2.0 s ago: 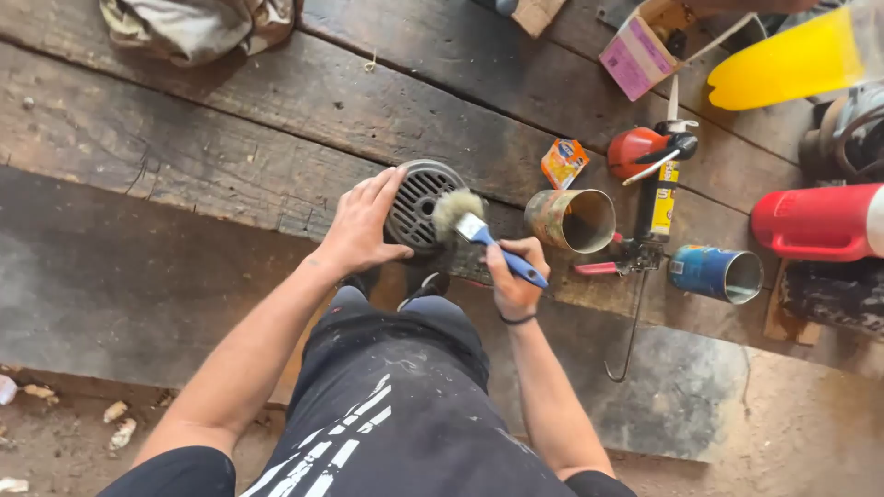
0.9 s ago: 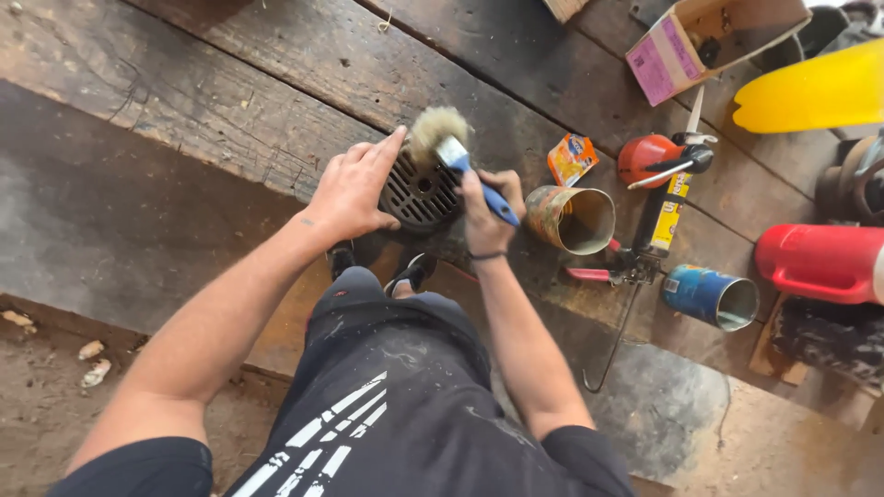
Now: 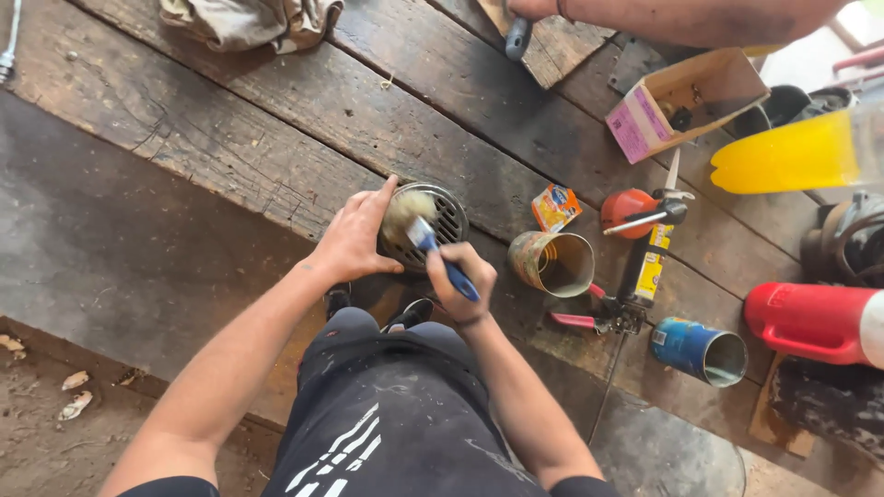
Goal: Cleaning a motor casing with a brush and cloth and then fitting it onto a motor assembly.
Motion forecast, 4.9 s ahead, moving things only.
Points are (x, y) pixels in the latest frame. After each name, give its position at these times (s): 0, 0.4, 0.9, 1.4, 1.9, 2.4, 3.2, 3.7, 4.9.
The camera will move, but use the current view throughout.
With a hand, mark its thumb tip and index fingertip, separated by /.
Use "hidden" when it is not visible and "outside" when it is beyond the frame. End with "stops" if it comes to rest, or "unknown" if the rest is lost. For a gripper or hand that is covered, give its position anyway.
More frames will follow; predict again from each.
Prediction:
blue-handled paintbrush: (427, 242) (429, 249) (420, 252) (393, 257) (413, 264) (446, 249) (434, 205) (419, 205) (464, 279)
left hand: (399, 273)/(390, 178) (387, 272)/(399, 188) (385, 208)/(388, 208) (403, 214)/(399, 213) (402, 215)/(396, 218) (376, 266)/(401, 199) (376, 294)/(396, 238) (369, 301)/(395, 239) (366, 296)/(393, 240)
right hand: (436, 252)/(439, 256) (436, 261)/(441, 260) (417, 267)/(427, 264) (389, 272)/(400, 267) (410, 281)/(419, 279) (450, 261)/(457, 262) (441, 214)/(452, 214) (416, 222)/(426, 218) (471, 293)/(477, 294)

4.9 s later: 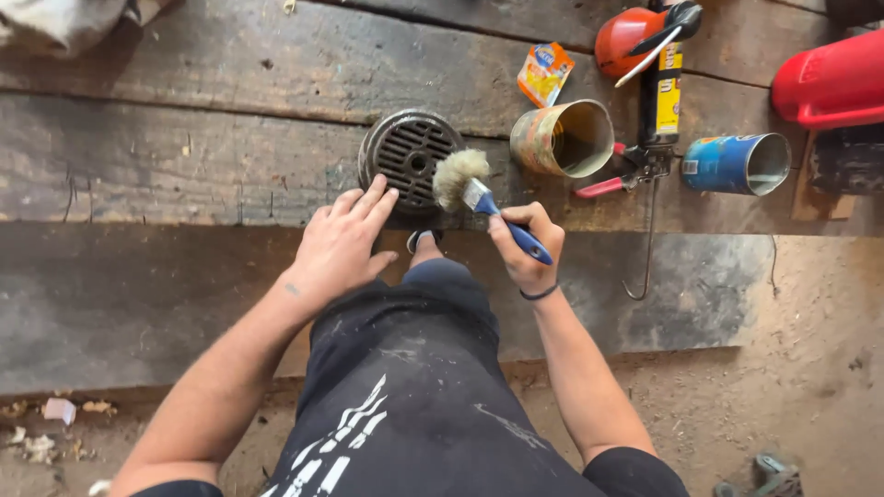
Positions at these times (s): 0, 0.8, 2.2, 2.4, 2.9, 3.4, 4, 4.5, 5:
blue-handled paintbrush: (485, 203) (465, 176) (454, 216) (444, 165) (430, 191) (458, 194) (430, 183) (431, 198) (447, 203)
left hand: (391, 260)/(391, 192) (391, 259)/(390, 194) (369, 186)/(377, 146) (371, 188)/(376, 148) (366, 182)/(370, 143) (384, 202)/(401, 110) (382, 204)/(395, 119) (373, 195)/(392, 115) (375, 198)/(387, 117)
right hand: (498, 215)/(505, 213) (467, 178)/(478, 173) (461, 219)/(470, 216) (455, 168)/(462, 167) (438, 197)/(447, 195) (465, 194)/(474, 193) (435, 190)/(442, 187) (444, 199)/(452, 196) (460, 206)/(468, 203)

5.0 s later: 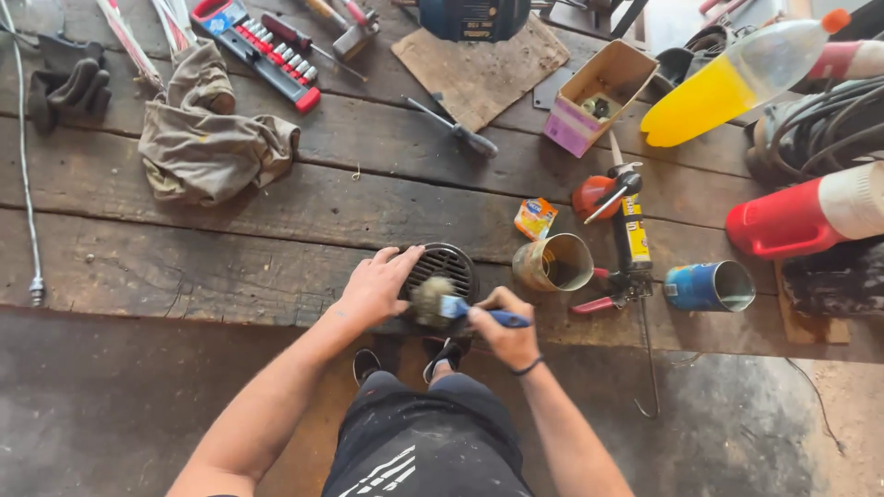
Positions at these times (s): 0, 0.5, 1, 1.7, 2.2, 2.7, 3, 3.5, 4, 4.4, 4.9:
blue-handled paintbrush: (461, 309) (477, 307) (477, 303) (460, 319) (456, 312) (454, 308) (455, 304) (472, 301) (450, 275) (448, 288) (520, 295)
left hand: (404, 307)/(418, 248) (410, 313)/(418, 249) (410, 312)/(419, 250) (384, 301)/(417, 252) (380, 300)/(413, 252) (383, 298)/(411, 250) (394, 305)/(415, 252) (401, 305)/(416, 250) (415, 314)/(409, 246) (414, 314)/(415, 245) (452, 340)/(461, 268)
right hand: (472, 311)/(478, 309) (489, 311)/(494, 311) (489, 305)/(492, 304) (470, 326)/(474, 322) (468, 317)/(472, 314) (464, 314)/(468, 310) (466, 311)/(472, 309) (481, 310)/(487, 307) (461, 279)/(464, 280) (458, 292)/(462, 290) (536, 299)/(536, 301)

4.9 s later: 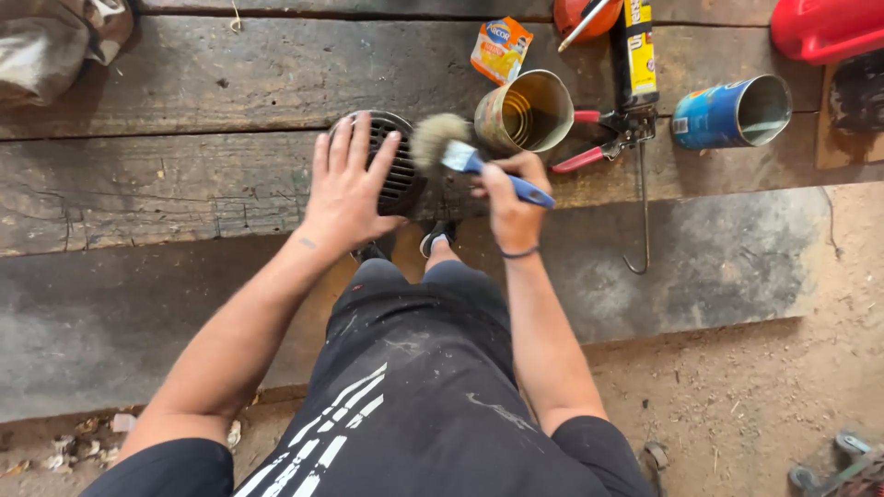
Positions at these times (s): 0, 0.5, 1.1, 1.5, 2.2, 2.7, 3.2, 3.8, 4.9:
blue-handled paintbrush: (471, 162) (449, 137) (462, 161) (439, 178) (431, 127) (392, 122) (427, 136) (431, 142) (431, 156)
round slotted metal motor casing: (376, 166) (369, 155) (364, 157) (346, 162) (349, 166) (346, 170) (353, 173) (357, 172) (353, 181)
left hand: (398, 225)/(393, 134) (394, 216)/(382, 126) (397, 204)/(382, 134) (370, 195)/(315, 141) (373, 205)/(324, 143) (363, 215)/(325, 141) (374, 197)/(339, 133) (395, 212)/(382, 113) (383, 235)/(368, 174)
right hand: (491, 164)/(494, 166) (450, 161)/(451, 154) (470, 183)/(470, 184) (453, 204)/(451, 197) (440, 133)/(440, 136) (404, 146)/(406, 146) (438, 159)/(441, 160) (442, 167)/(444, 165) (444, 179)/(445, 172)

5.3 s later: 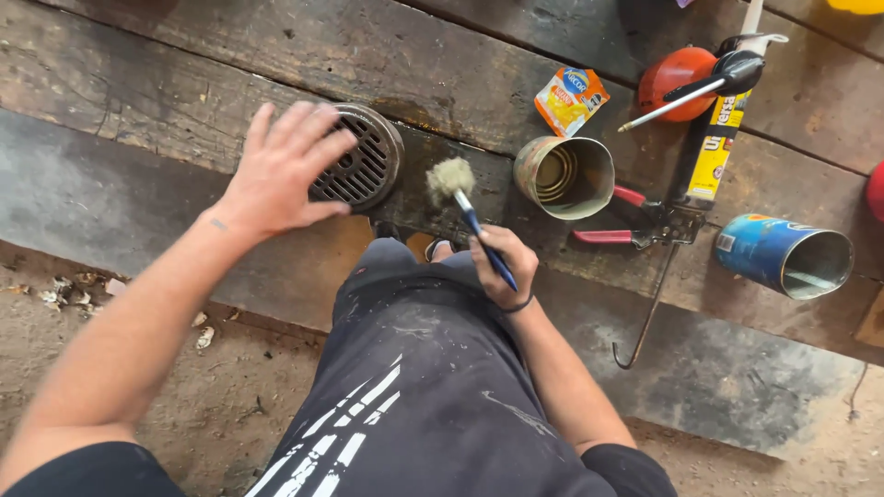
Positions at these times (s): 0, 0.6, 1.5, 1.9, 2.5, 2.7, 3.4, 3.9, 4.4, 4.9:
blue-handled paintbrush: (468, 215) (430, 187) (402, 134) (425, 190) (402, 193) (360, 131) (414, 224) (423, 210) (452, 195) (349, 155)
round slotted metal motor casing: (349, 157) (354, 172) (335, 161) (332, 162) (329, 171) (330, 171) (341, 156) (325, 161) (328, 149) (161, 81)
left hand: (342, 209)/(351, 133) (378, 224)/(360, 142) (321, 217)/(365, 143) (375, 206)/(327, 129) (342, 226)/(338, 146) (341, 228)/(337, 147) (332, 219)/(347, 127) (378, 208)/(351, 104) (368, 194)/(344, 98) (100, 57)/(119, 4)
right hand: (473, 241)/(478, 235) (435, 213)/(436, 208) (411, 159)/(416, 154) (435, 213)/(439, 206) (414, 217)/(414, 213) (371, 152)/(370, 148) (422, 245)/(426, 243) (428, 230)/(436, 226) (465, 197)/(470, 195) (368, 175)/(377, 170)

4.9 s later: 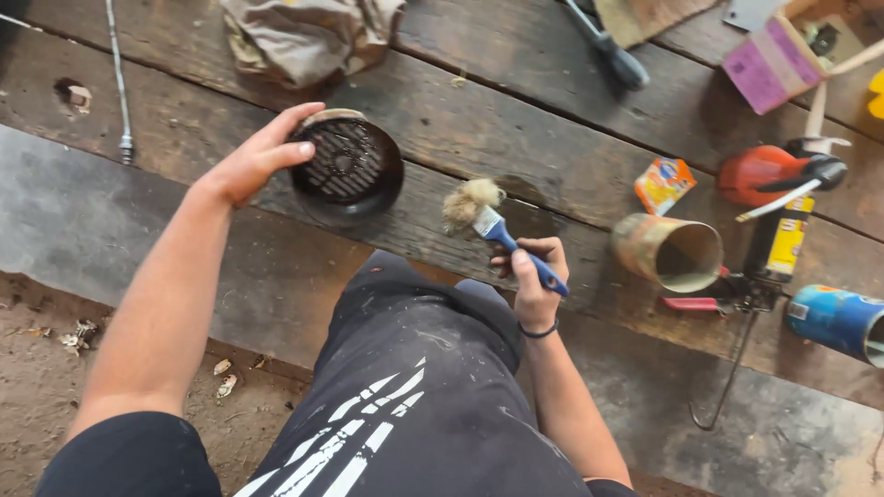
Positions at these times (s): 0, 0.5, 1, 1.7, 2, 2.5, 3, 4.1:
blue-handled paintbrush: (497, 232) (390, 174) (418, 219) (416, 192) (383, 218) (386, 210) (391, 224) (400, 215)
round slotted metal motor casing: (347, 167) (352, 162) (385, 173) (392, 171) (395, 171) (396, 166) (388, 164) (378, 164)
left hand: (311, 150)/(321, 105) (356, 160)/(364, 115) (399, 175)/(411, 136) (393, 166)/(409, 132) (392, 160)/(409, 130) (395, 151)/(414, 122) (382, 145)/(399, 112) (370, 144)/(378, 98)
right hand: (518, 251)/(519, 245) (385, 200)/(387, 191) (424, 226)/(431, 226) (425, 214)/(432, 213) (382, 243)/(384, 231) (385, 228)/(388, 220) (379, 237)/(386, 228) (401, 237)/(405, 234)

